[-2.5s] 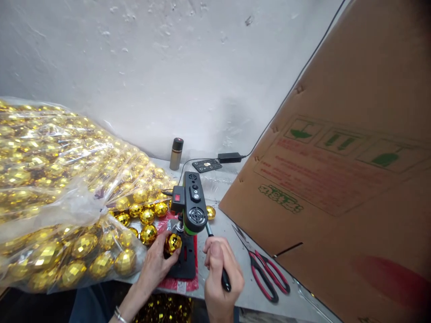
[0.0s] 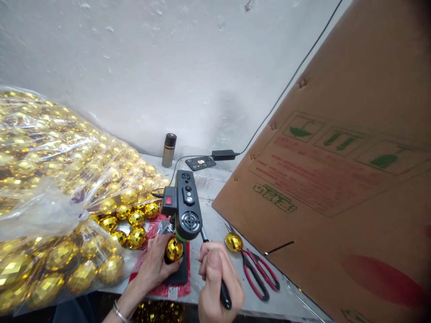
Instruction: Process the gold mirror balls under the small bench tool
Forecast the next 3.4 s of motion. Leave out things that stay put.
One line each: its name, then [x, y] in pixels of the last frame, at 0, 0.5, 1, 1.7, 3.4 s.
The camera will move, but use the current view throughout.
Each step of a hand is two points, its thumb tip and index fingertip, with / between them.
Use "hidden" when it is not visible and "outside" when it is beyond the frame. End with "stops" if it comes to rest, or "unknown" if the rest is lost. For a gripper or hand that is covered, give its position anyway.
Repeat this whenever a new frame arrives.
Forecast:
gold mirror ball: [174, 249] [174, 252] [174, 252] [174, 252] [166, 312]
gold mirror ball: [234, 242] [234, 242] [234, 242] [234, 242] [202, 266]
black-handled drill press lever: [216, 273] [205, 274] [204, 271] [205, 272] [212, 269]
left hand: [176, 257]/[174, 241] [175, 260]/[175, 244] [174, 260]/[175, 245] [175, 261]/[176, 243] [167, 311]/[171, 284]
right hand: [212, 252]/[199, 277] [205, 274]/[188, 285] [203, 275]/[190, 286] [201, 277]/[191, 286] [195, 265]/[206, 243]

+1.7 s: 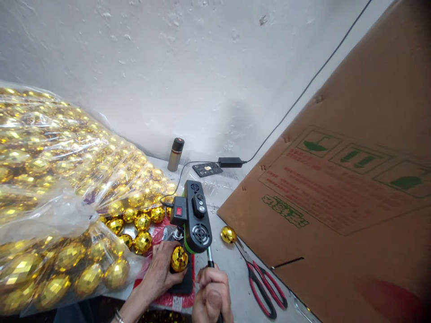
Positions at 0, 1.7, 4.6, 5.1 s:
gold mirror ball: [178, 259] [169, 322] hidden hidden
gold mirror ball: [228, 235] [206, 274] hidden hidden
gold mirror ball: [142, 243] [142, 243] [169, 251] [174, 255]
black-handled drill press lever: [214, 285] [225, 284] stops
left hand: [179, 269]/[180, 249] [170, 321]/[174, 292] [177, 255]/[167, 239] [178, 264]/[174, 242]
right hand: [210, 290]/[199, 298] [200, 275]/[211, 252] unknown

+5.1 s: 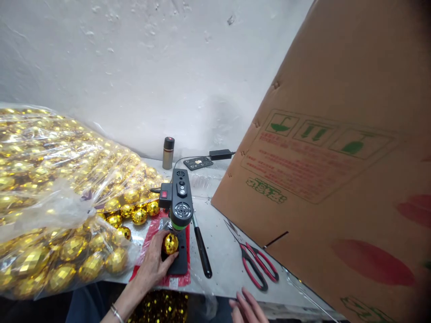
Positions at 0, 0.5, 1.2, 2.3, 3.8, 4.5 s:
left hand: [174, 250]/[170, 232] [176, 255]/[175, 234] [179, 253]/[177, 236] [179, 255]/[177, 237] [177, 257]/[175, 237] [139, 224]/[148, 210]

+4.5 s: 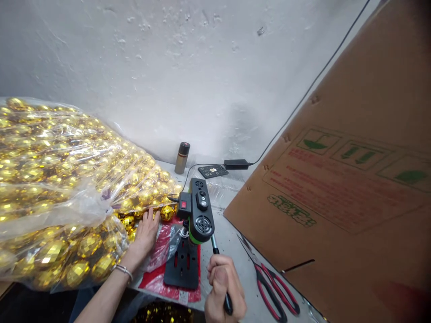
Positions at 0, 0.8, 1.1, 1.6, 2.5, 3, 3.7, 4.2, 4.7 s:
gold mirror ball: [152, 216] [167, 258] [170, 252] [182, 253] [186, 255] stops
left hand: [149, 227]/[159, 213] [164, 248]/[168, 248] [175, 247]/[171, 245] [187, 260]/[182, 242] [189, 261]/[185, 250] [189, 263]/[187, 251] [188, 263]/[187, 248] stops
right hand: [219, 267]/[207, 286] [223, 256]/[213, 276] [222, 257]/[212, 276] [221, 261]/[211, 280] [217, 273]/[205, 288] [219, 280]/[203, 290] [217, 281]/[204, 292] [216, 284]/[206, 292] [214, 284]/[201, 292]

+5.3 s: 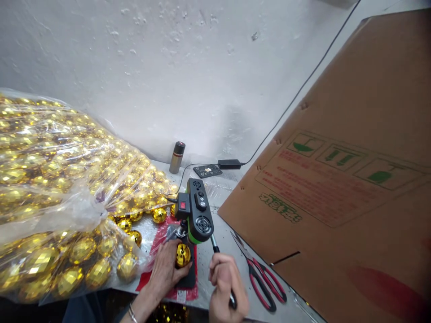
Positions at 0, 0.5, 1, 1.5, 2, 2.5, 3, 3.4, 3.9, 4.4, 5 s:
gold mirror ball: [159, 215] [159, 215] [164, 227] [176, 254] [183, 254] [183, 255] [183, 254] [183, 255] [183, 254] [183, 255] [162, 321]
black-handled drill press lever: [224, 273] [220, 271] [225, 270] [228, 269] [225, 268] [217, 275] [216, 274] [216, 276] [216, 274] [208, 277] [220, 271]
left hand: [183, 263]/[182, 246] [164, 227]/[163, 214] [167, 221]/[163, 216] [178, 258]/[172, 241] [184, 257]/[183, 245] [185, 262]/[184, 245] [184, 262]/[183, 247] [184, 261]/[182, 248] [184, 262]/[183, 247] [186, 262]/[183, 245] [147, 249]/[153, 235]
right hand: [219, 266]/[207, 279] [217, 266]/[205, 285] [223, 259]/[210, 276] [223, 257]/[211, 273] [220, 262]/[211, 279] [216, 276]/[201, 285] [217, 277]/[201, 286] [217, 279]/[201, 287] [212, 282]/[200, 289] [210, 279]/[198, 286] [218, 264]/[206, 284]

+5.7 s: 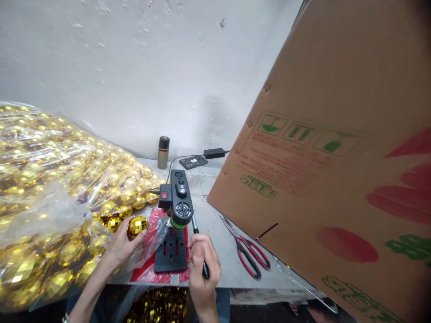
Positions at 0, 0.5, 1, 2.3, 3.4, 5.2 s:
gold mirror ball: [138, 227] [157, 242] [168, 240] [173, 243] [173, 243] hidden
left hand: [144, 229]/[138, 221] [162, 243]/[156, 232] [171, 247]/[168, 230] [177, 250]/[175, 238] [177, 251]/[176, 234] [122, 228]/[121, 222]
right hand: [199, 244]/[187, 259] [198, 244]/[188, 259] [199, 245]/[190, 262] [198, 256]/[188, 266] [198, 256]/[189, 266] unknown

